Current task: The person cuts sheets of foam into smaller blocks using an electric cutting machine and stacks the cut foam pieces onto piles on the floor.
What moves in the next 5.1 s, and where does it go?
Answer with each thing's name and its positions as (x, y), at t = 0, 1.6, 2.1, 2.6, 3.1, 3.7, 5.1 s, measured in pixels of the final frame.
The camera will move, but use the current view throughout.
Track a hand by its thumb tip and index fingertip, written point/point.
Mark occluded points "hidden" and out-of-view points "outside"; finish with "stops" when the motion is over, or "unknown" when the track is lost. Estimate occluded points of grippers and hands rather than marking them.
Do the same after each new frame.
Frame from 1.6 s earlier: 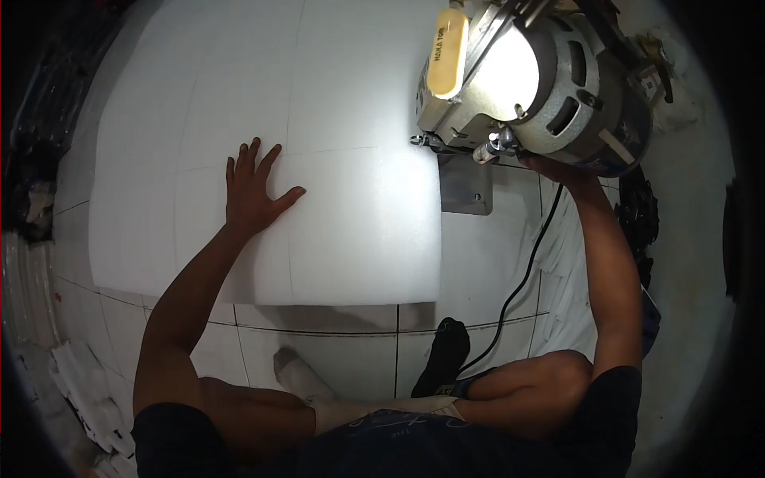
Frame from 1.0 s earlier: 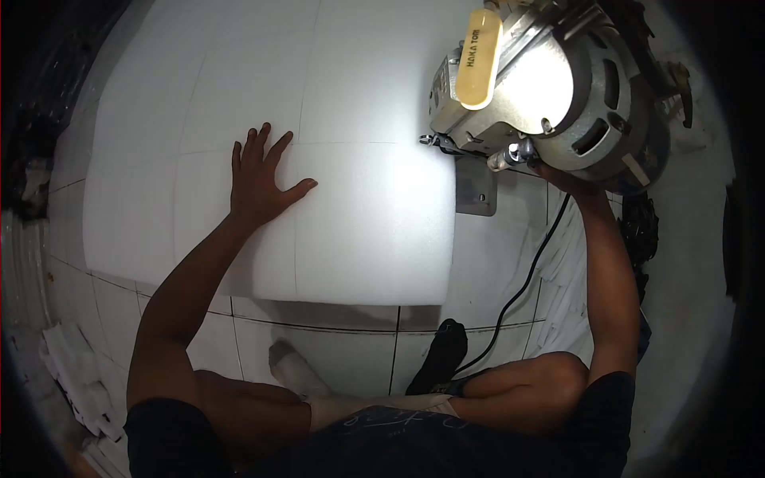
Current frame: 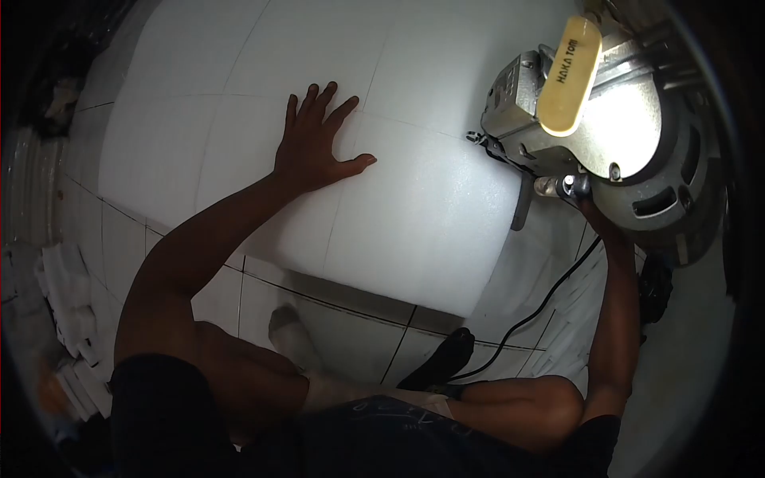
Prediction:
electric cutting machine: (610, 137) (614, 129) (623, 149) (630, 154) (626, 149) (621, 132) (608, 119)
left hand: (365, 156)/(353, 98) (324, 188)/(321, 119) (330, 187)/(328, 122) (333, 190)/(331, 124) unknown
right hand: (579, 186)/(588, 161) (596, 174)/(588, 165) (575, 187)/(585, 159) (576, 189)/(583, 164) (574, 192)/(584, 164) (569, 185)/(579, 157) (569, 185)/(582, 164)

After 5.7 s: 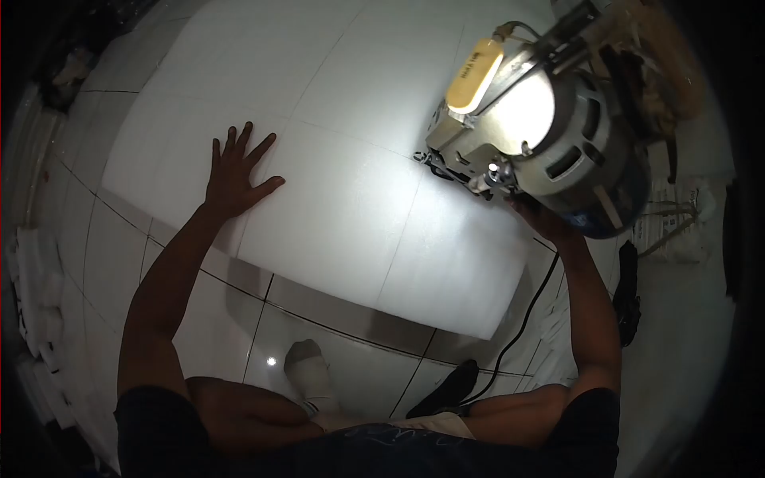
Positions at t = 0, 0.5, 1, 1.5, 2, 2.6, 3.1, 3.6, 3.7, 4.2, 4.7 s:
electric cutting machine: (540, 131) (559, 150) (546, 141) (540, 140) (533, 134) (541, 131) (540, 132) (537, 127) (536, 127) (533, 124) (529, 119)
left hand: (277, 181)/(270, 135) (288, 181)/(285, 140) (296, 183)/(292, 142) (315, 190)/(311, 147) (325, 193)/(322, 150) (328, 194)/(325, 150) (340, 197)/(325, 146) (346, 200)/(333, 151) (349, 201)/(336, 152) (364, 205)/(350, 156) unknown
right hand: (511, 206)/(515, 184) (519, 208)/(516, 185) (503, 200)/(511, 169) (507, 202)/(511, 179) (502, 200)/(508, 175) (508, 199)/(505, 179) (498, 201)/(507, 177) (497, 201)/(506, 176) (496, 201)/(508, 175) (496, 201)/(507, 182) (488, 201)/(506, 174)

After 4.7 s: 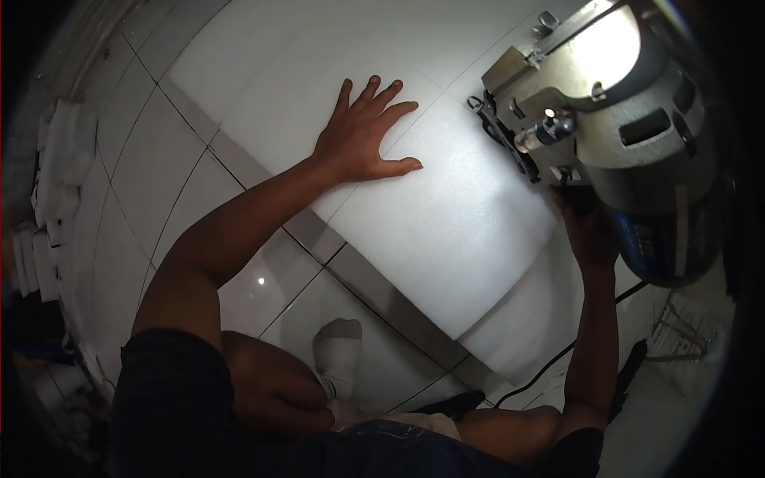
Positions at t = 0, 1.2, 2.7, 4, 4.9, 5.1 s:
electric cutting machine: (622, 114) (605, 112) (621, 115) (585, 103) (597, 87) (597, 87)
black power cord: (552, 361) (552, 361) (552, 361) (552, 361) (637, 302) (595, 315)
right hand: (551, 199)/(581, 174) (564, 188)/(575, 170) (564, 174)/(575, 158) (555, 176)/(572, 148) (581, 316)/(603, 313) (554, 350)/(559, 355)

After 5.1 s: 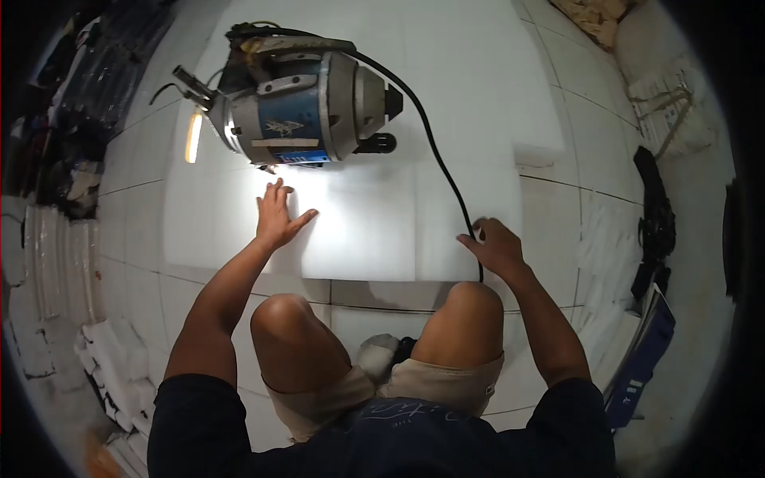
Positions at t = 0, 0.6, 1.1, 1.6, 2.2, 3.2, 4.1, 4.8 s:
electric cutting machine: (296, 105) (296, 105) (296, 105) (303, 108) hidden (317, 113) (287, 119) (319, 119)
black power cord: (454, 189) (372, 209) (390, 217) stops
left hand: (312, 214)/(288, 190) (280, 224)/(288, 192) (246, 184)/(249, 184) (181, 186)/(177, 196) (190, 194)/(188, 196) (193, 195)/(190, 195) (236, 205)/(222, 174) (246, 206)/(230, 173)
right hand: (465, 233)/(483, 232) (386, 347)/(394, 373) (400, 288)/(412, 270) (370, 165)/(374, 131) unknown

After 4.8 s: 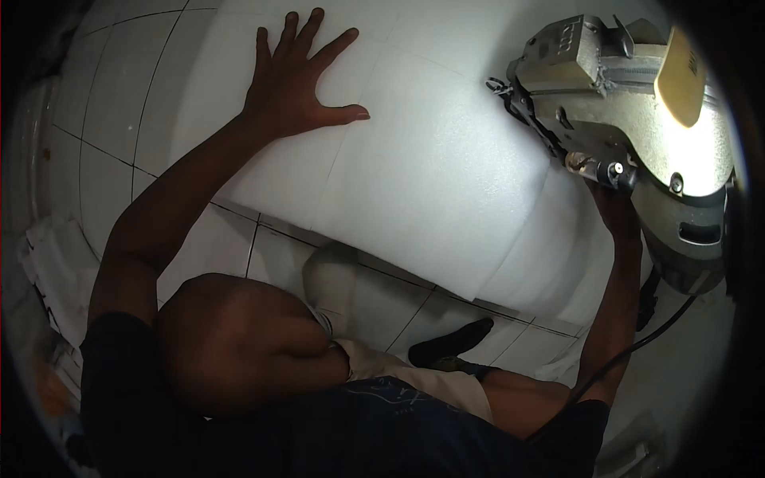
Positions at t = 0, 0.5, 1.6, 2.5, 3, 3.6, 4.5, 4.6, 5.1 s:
electric cutting machine: (639, 143) (639, 142) (651, 145) (659, 123) (653, 131) (644, 128) (655, 133) (660, 132) (662, 129)
right hand: (597, 178)/(587, 153) (600, 177)/(585, 154) (602, 183)/(587, 159) (585, 180)/(587, 157) (579, 171)/(592, 144) (580, 180)/(591, 156) (578, 181)/(595, 163) (573, 180)/(599, 156) (569, 188)/(600, 163)

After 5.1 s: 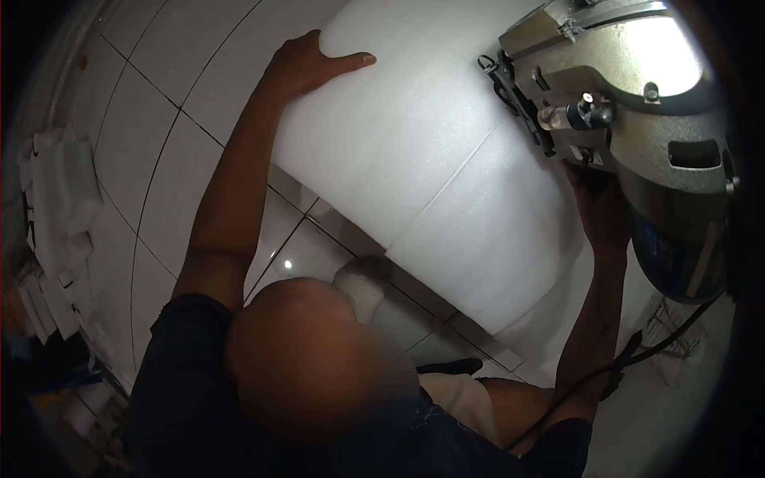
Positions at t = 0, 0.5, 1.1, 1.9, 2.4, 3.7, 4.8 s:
electric cutting machine: (636, 117) (644, 106) (647, 103) (649, 93) (653, 74) hidden hidden
left hand: (375, 67)/(327, 51) (390, 80)/(342, 49) (369, 91)/(307, 66) (370, 110)/(305, 95) (372, 121)/(306, 95) (359, 105)/(291, 80) (292, 58)/(281, 54)
right hand: (562, 184)/(588, 162) (564, 168)/(587, 147) (590, 184)/(596, 166) (585, 166)/(590, 141) (583, 158)/(590, 131) (559, 39)/(563, 22) outside

